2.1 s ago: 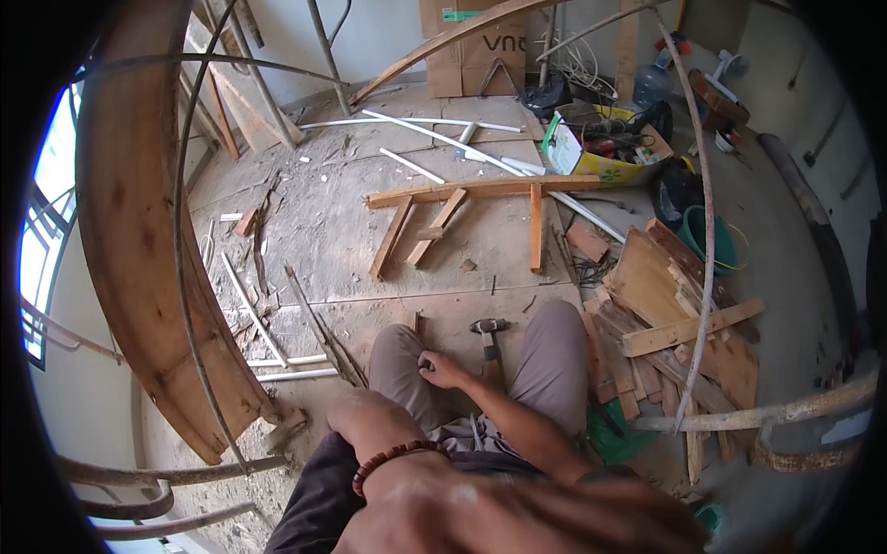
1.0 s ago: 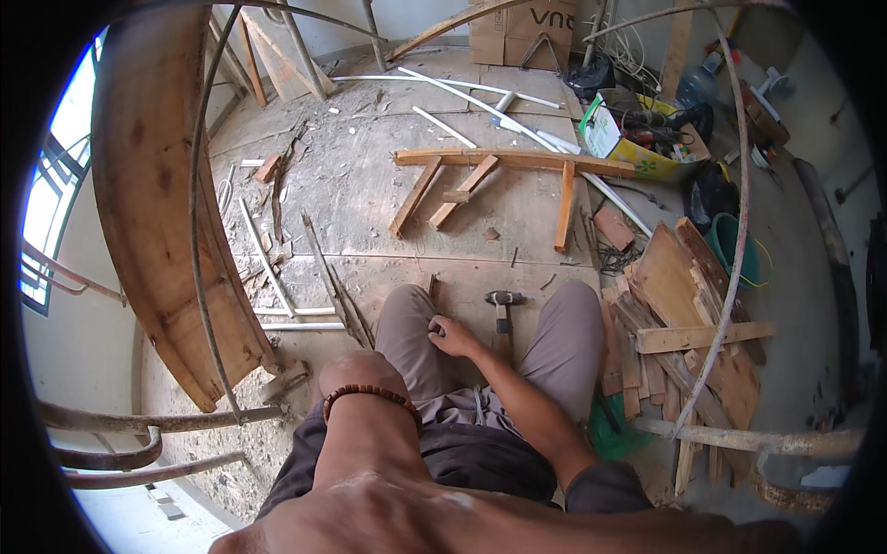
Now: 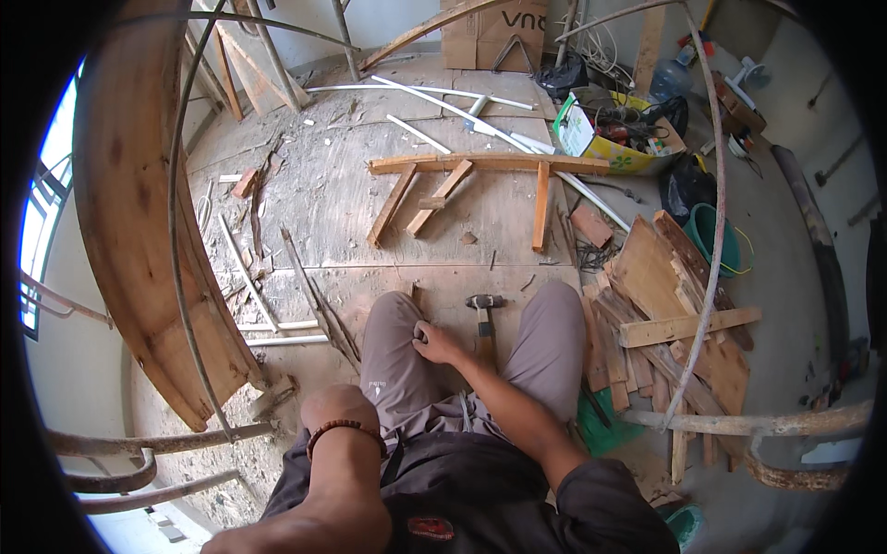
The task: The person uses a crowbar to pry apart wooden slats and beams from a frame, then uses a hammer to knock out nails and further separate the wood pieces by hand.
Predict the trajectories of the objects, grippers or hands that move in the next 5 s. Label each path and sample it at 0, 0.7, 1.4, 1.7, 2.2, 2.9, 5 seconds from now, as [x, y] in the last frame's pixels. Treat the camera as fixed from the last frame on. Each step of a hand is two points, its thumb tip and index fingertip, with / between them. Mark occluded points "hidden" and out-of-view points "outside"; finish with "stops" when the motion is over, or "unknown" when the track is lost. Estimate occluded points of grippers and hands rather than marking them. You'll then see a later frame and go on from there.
wooden beam frame with slats: [466, 166] [466, 166] [467, 165] [464, 170] [439, 209] [448, 223] [446, 230]
short orange wooden slat: [541, 206] [541, 206] [554, 212] [556, 209] [558, 182] [542, 159] [557, 183]
right hand: [413, 342]/[419, 335] [421, 342]/[426, 338] [425, 355]/[429, 347] [422, 353]/[427, 344] [420, 350]/[425, 340] [419, 351]/[422, 339] [423, 252]/[434, 237]

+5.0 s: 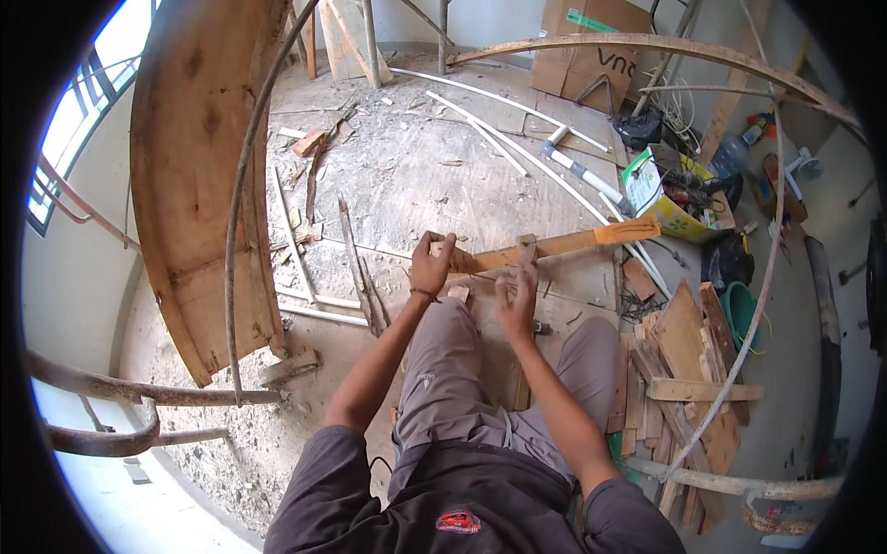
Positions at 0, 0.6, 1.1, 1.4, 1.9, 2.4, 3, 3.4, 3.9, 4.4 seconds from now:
wooden beam frame with slats: [527, 252] [529, 261] [556, 195] [622, 156] [574, 139] [524, 127] [462, 103] [448, 88] [447, 78] [446, 73]
short orange wooden slat: [626, 231] [627, 267] [647, 279] [644, 289] [553, 261] [522, 234] [497, 202] [498, 194] [504, 186] [505, 191]
left hand: [446, 236]/[440, 244] [467, 331]/[460, 324] [463, 226]/[440, 215] [560, 75]/[524, 55] outside outside outside outside outside outside
right hand: [503, 268]/[515, 255] [466, 299]/[460, 309] [575, 228]/[552, 247] [711, 217]/[658, 209] [748, 245]/[658, 212] [667, 199]/[642, 193] [503, 256]/[522, 236] [495, 251]/[513, 234] [491, 249]/[509, 234] [484, 251]/[501, 236]

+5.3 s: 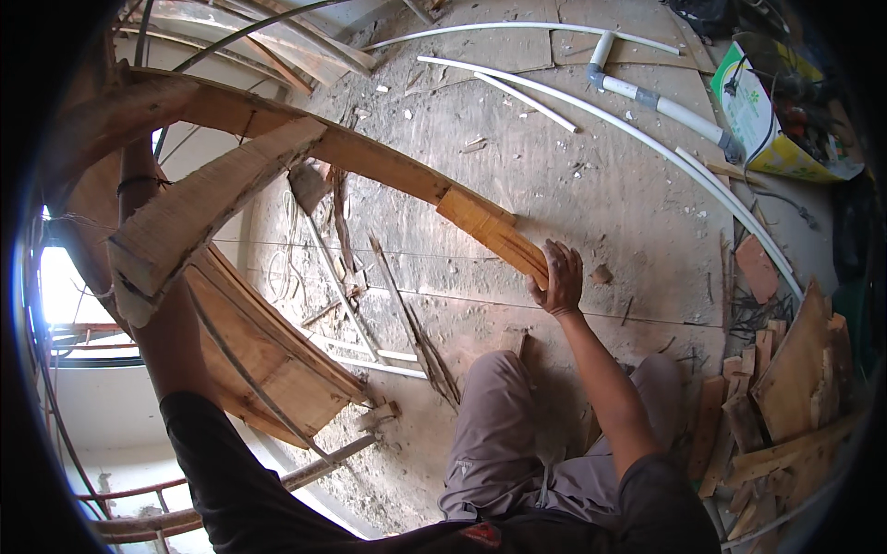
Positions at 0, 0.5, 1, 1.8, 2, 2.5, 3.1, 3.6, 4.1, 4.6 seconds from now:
wooden beam frame with slats: [305, 138] [285, 143] [287, 151] [333, 185] [310, 229] [306, 226] [305, 230] [327, 212] [265, 235] [262, 206]
short orange wooden slat: [495, 237] [477, 232] [472, 229] [460, 323] [431, 365] [456, 335] [478, 345] [467, 321] [458, 300] [455, 258]
left hand: [133, 60]/[120, 84] [125, 71]/[112, 88] [117, 80]/[106, 95] unknown
right hand: [530, 274]/[545, 246] [516, 271]/[530, 244] [513, 268]/[528, 241] [572, 316]/[579, 258] [562, 321]/[555, 282] [590, 287]/[589, 240] [579, 304]/[575, 263] [573, 329]/[579, 287] [541, 298]/[540, 270] [528, 275]/[533, 254]

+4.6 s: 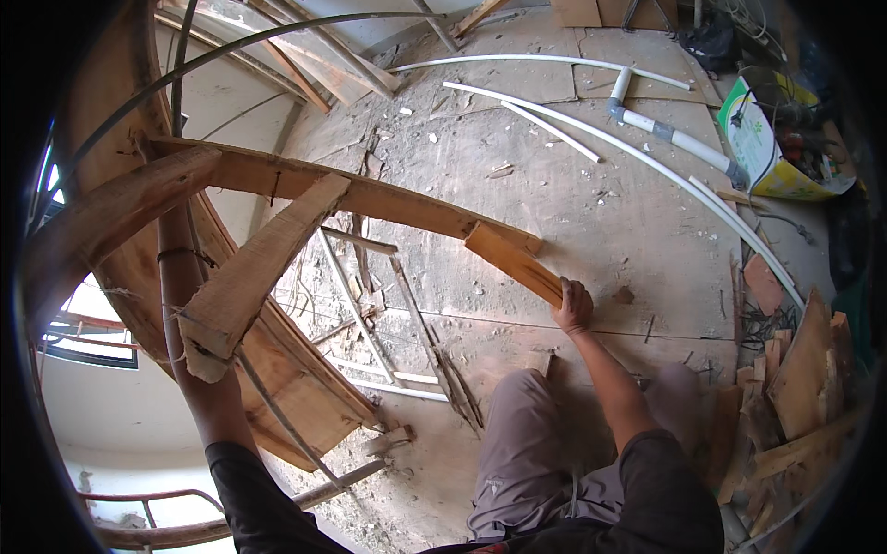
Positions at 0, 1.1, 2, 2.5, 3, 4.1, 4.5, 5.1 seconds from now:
wooden beam frame with slats: [322, 191] [476, 198] [469, 197] [419, 186] [375, 191] [390, 225] [390, 215] [373, 271]
short orange wooden slat: [516, 265] [572, 321] [553, 343] [595, 306] [582, 247] [562, 334] [569, 332] [534, 404]
blue crowbar: hidden hidden hidden hidden [656, 541] [651, 549] [699, 490] [670, 467]
right hand: [555, 297]/[563, 275] [657, 309]/[648, 261] [624, 319]/[636, 284] [700, 447]/[721, 435] [653, 478]/[670, 474] [666, 505]/[672, 499] [687, 516]/[680, 516] [674, 485]/[672, 488]

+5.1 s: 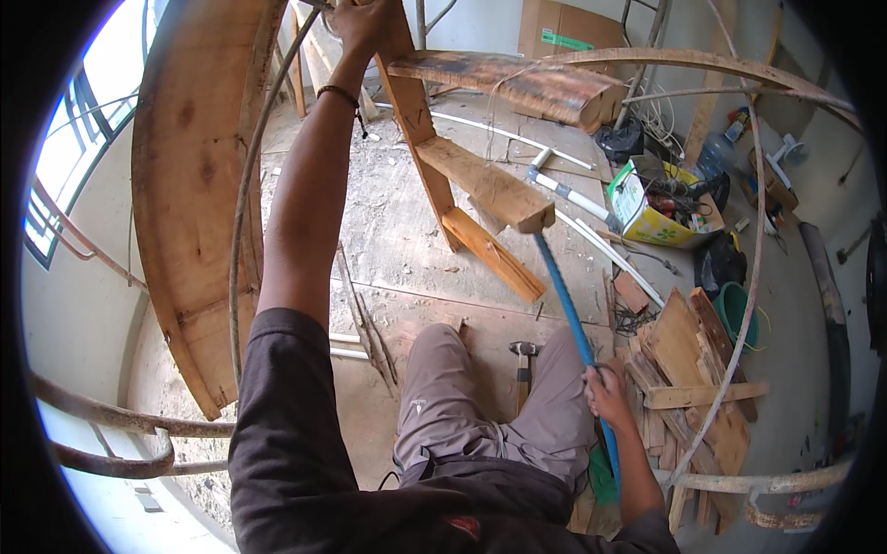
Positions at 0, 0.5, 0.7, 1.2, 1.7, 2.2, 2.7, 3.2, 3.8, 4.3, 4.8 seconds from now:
wooden beam frame with slats: [435, 152] [435, 150] [431, 149] [434, 144] [420, 138] [438, 132] [454, 134] [452, 132] [439, 138] [433, 144] [447, 144]
blue crowbar: [582, 346] [534, 298] [536, 304] [569, 285] [575, 242] [572, 266] [569, 279] [547, 306] [579, 299] [560, 289] [525, 227]
right hand: [589, 369]/[587, 382] [542, 308]/[547, 316] [540, 308]/[546, 310] [550, 276]/[559, 286] [556, 244]/[572, 251] [564, 257]/[557, 263] [570, 277]/[566, 285] [602, 338]/[572, 344] [664, 358]/[638, 335] [642, 384]/[640, 365] [633, 294]/[636, 288]

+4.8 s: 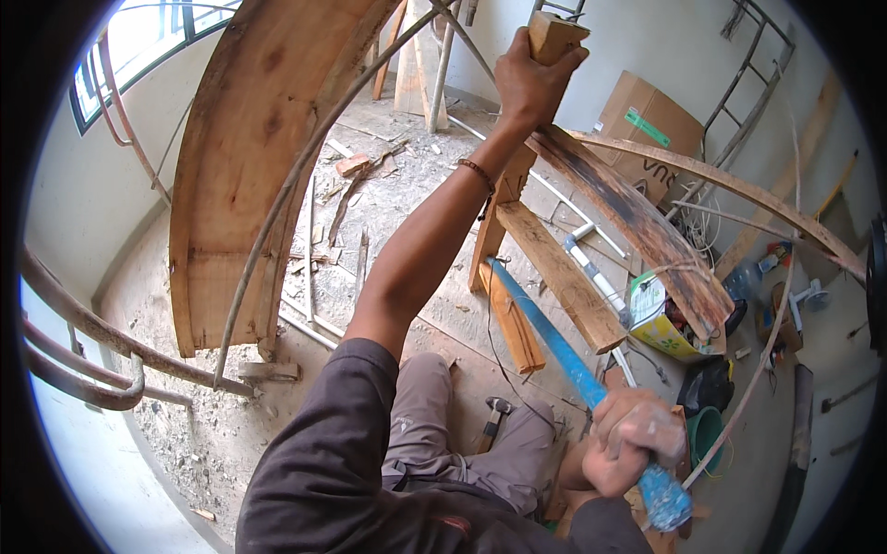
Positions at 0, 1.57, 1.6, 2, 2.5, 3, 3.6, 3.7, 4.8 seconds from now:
wooden beam frame with slats: [513, 211] [543, 239] [539, 231] [507, 216] [495, 207] [481, 198] [488, 212] [488, 211] [464, 198]
short orange wooden slat: [511, 319] [465, 404] [465, 404] [465, 404] [465, 404] [465, 404] [465, 404] [465, 404] [665, 463]
blue crowbar: [571, 363] [589, 401] [589, 414] [619, 441] [592, 412] [537, 373] [542, 391] stops
left hand: [586, 57]/[548, 48] [648, 103]/[611, 86] [638, 91]/[600, 76] [560, 47]/[517, 37] [516, 33]/[487, 18] [481, 25]/[450, 19] [503, 30]/[481, 2] [484, 28]/[455, 11] [443, 31]/[416, 23]
right hand: [627, 433]/[632, 430] [647, 377]/[653, 373] [653, 389]/[661, 385] [700, 438]/[712, 428] [651, 467]/[658, 460] [513, 525]/[515, 524] [508, 407]/[515, 396] [466, 396]/[483, 391] [659, 449]/[663, 456]

